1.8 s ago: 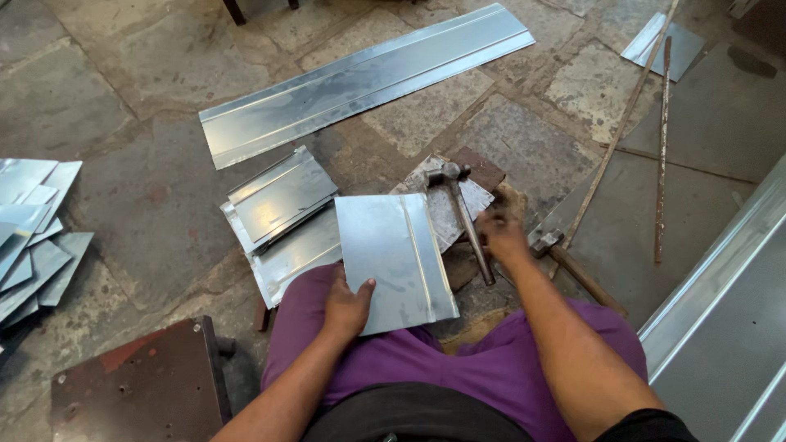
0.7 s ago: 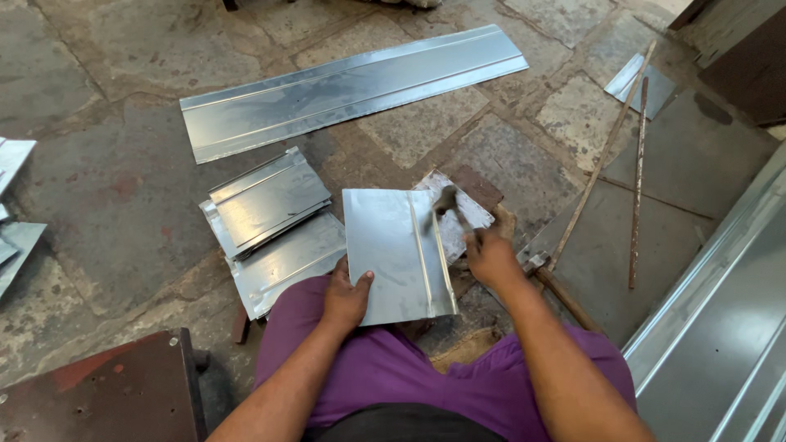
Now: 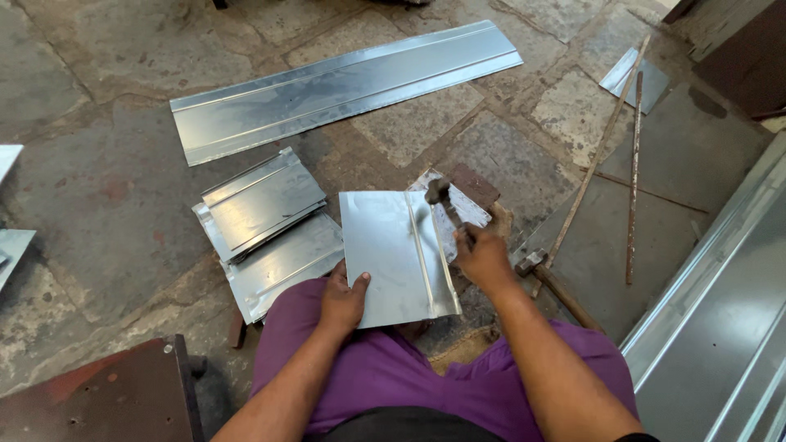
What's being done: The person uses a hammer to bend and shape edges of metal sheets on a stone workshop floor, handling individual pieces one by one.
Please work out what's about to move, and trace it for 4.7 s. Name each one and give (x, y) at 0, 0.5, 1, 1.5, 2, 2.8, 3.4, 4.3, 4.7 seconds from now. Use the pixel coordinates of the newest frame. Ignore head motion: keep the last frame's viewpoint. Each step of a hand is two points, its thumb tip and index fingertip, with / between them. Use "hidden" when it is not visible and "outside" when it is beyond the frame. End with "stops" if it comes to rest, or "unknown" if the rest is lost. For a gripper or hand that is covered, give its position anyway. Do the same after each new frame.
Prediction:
small ridged metal sheet: (397, 258) (397, 258) (398, 256) (391, 256) (396, 250) (389, 239) (386, 239) (379, 231) (380, 231)
metal-handled hammer: (453, 216) (612, 191) (667, 149) (508, 176) (458, 245) (496, 198) (469, 240) (627, 158) (456, 258)
left hand: (367, 275)/(360, 256) (370, 277)/(363, 257) (369, 276)/(352, 247) (364, 272)/(348, 241) (364, 270)/(347, 243) (356, 262)/(342, 241) (352, 259)/(339, 238) stops
right hand: (458, 220)/(464, 213) (566, 217)/(552, 201) (639, 163)/(617, 166) (508, 211)/(515, 199) (462, 264)/(471, 255) (503, 235)/(508, 235) (470, 265)/(476, 252) (605, 220)/(590, 238) (462, 283)/(469, 271)

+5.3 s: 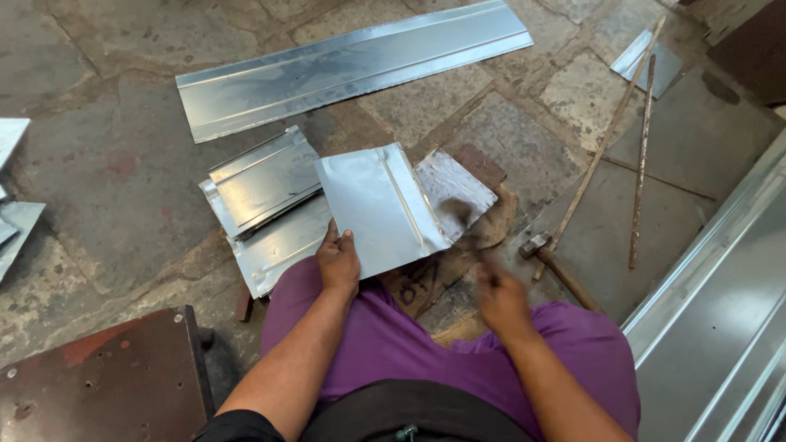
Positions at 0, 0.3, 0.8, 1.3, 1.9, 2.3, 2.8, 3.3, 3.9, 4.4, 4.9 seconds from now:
small ridged metal sheet: (379, 209) (380, 208) (377, 208) (404, 225) (407, 192) (405, 216) (397, 223) (405, 233) (405, 230) stops
metal-handled hammer: (474, 243) (570, 169) (479, 241) (504, 253) (500, 267) (505, 273) (521, 257) (755, 206) (604, 123) (535, 151) (471, 197)
left hand: (349, 233)/(342, 215) (349, 232)/(342, 214) (346, 231)/(335, 217) (369, 237)/(366, 226) (386, 195)/(378, 197) (362, 181)/(366, 169) (371, 235)/(347, 228) (377, 240)/(349, 215) stops
right hand: (476, 260)/(482, 249) (564, 222)/(561, 213) (484, 271)/(486, 261) (497, 269)/(494, 275) (496, 264)/(497, 277) (502, 266)/(502, 278) (508, 273)/(506, 277) (681, 212)/(729, 184) (559, 175)/(566, 159) (525, 197)/(537, 178) (477, 196)/(479, 191)

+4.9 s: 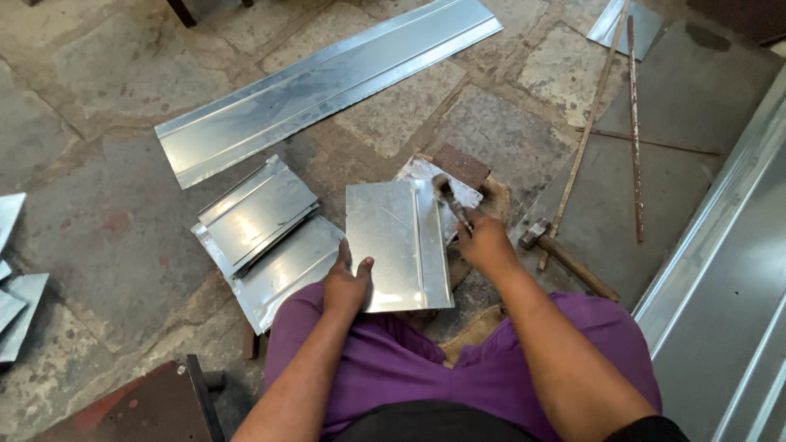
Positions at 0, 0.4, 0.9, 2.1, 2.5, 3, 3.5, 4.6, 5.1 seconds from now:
metal-handled hammer: (457, 209) (574, 128) (528, 130) (515, 149) (500, 197) (704, 122) (576, 125) (465, 222) (590, 209)
right hand: (462, 207)/(464, 201) (543, 159)/(536, 153) (515, 153)/(513, 144) (508, 168)/(511, 163) (488, 205)/(493, 186) (650, 181)/(627, 143) (563, 154)/(555, 143) (463, 235)/(471, 222) (565, 216)/(545, 210)

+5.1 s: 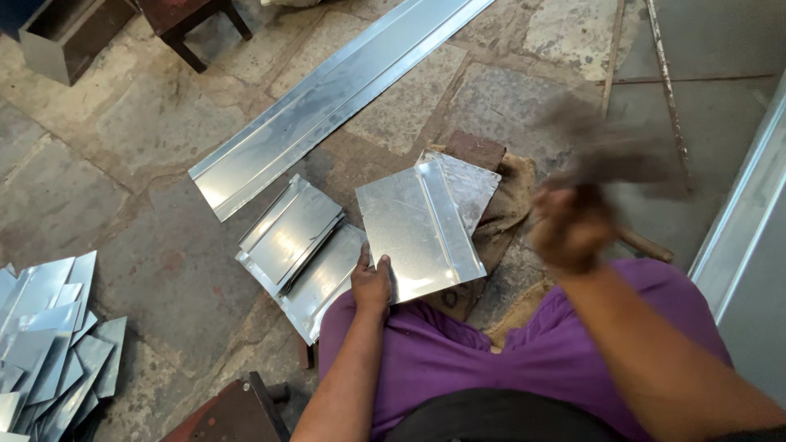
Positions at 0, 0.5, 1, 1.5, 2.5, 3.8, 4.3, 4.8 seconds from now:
metal-handled hammer: (589, 178) (669, 85) (511, 133) (486, 181) (600, 128) (616, 100) (518, 139) (479, 215)
right hand: (562, 191)/(545, 187) (620, 139)/(607, 112) (509, 171)/(514, 156) (480, 194)/(494, 178) (567, 174)/(560, 166) (573, 148)/(570, 130) (521, 175)/(525, 158) (486, 240)/(490, 213)

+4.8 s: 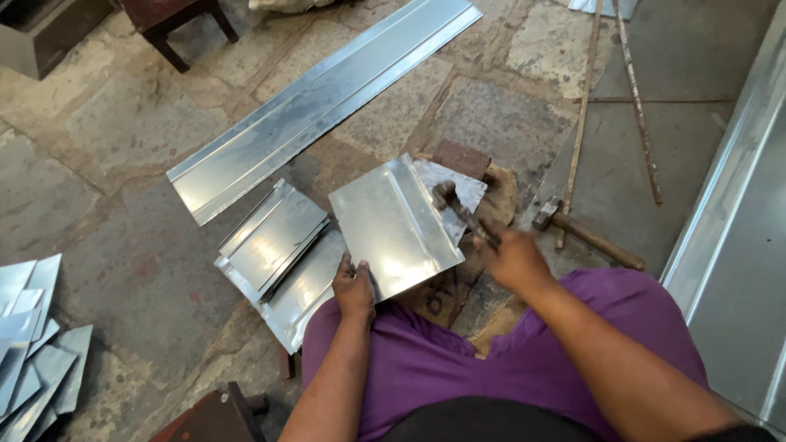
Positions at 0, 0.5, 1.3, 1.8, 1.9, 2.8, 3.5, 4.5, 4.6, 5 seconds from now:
small ridged metal sheet: (394, 227) (394, 228) (391, 227) (388, 226) (388, 225) (384, 223) (385, 224) (387, 218) stops
metal-handled hammer: (467, 217) (538, 201) (466, 236) (680, 174) (522, 218) (482, 193) (488, 194) (692, 191) (579, 223) (562, 142)
right hand: (473, 241)/(477, 216) (511, 217)/(516, 222) (475, 244)/(476, 223) (583, 208)/(586, 184) (494, 233)/(497, 209) (483, 218)/(490, 194) (494, 222)/(503, 196) (550, 214)/(552, 226) (522, 234)/(528, 240) (553, 199)/(558, 182)

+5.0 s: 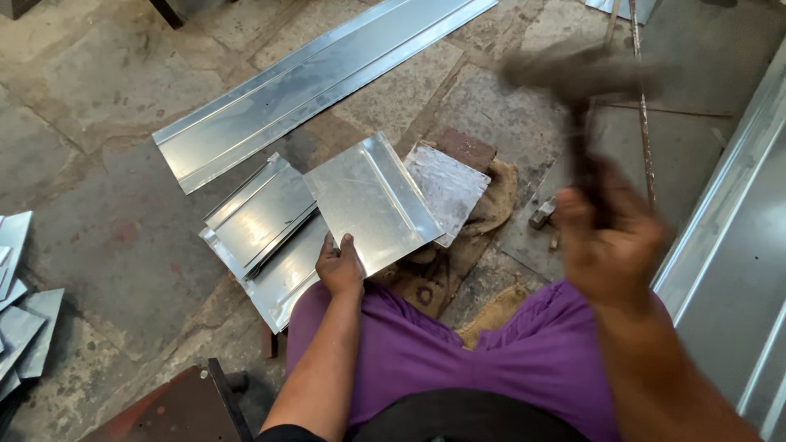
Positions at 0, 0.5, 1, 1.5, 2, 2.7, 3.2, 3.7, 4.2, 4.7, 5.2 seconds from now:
small ridged metal sheet: (372, 204) (374, 202) (390, 211) (404, 224) (411, 229) (415, 230) (417, 230) (419, 229) (422, 222) (422, 221) (421, 215)
metal-handled hammer: (581, 141) (478, 227) (512, 199) (481, 190) (503, 157) (461, 170) (465, 189) (568, 129) (559, 86) (482, 164) (459, 209)
left hand: (350, 238)/(333, 232) (349, 237)/(332, 232) (361, 239)/(347, 230) (370, 245)/(354, 237) (378, 247)/(360, 233) (392, 250)/(363, 230) (393, 250)/(366, 231) (392, 249)/(366, 232) (394, 244)/(371, 229) (395, 243)/(372, 228) (396, 237)/(372, 221)
right hand: (566, 198)/(570, 182) (489, 265)/(495, 240) (515, 242)/(524, 217) (491, 224)/(495, 207) (503, 192)/(512, 174) (469, 198)/(475, 175) (461, 216)/(466, 202) (524, 194)/(528, 176) (536, 152)/(544, 142) (492, 206)/(503, 182) (474, 221)/(479, 199)

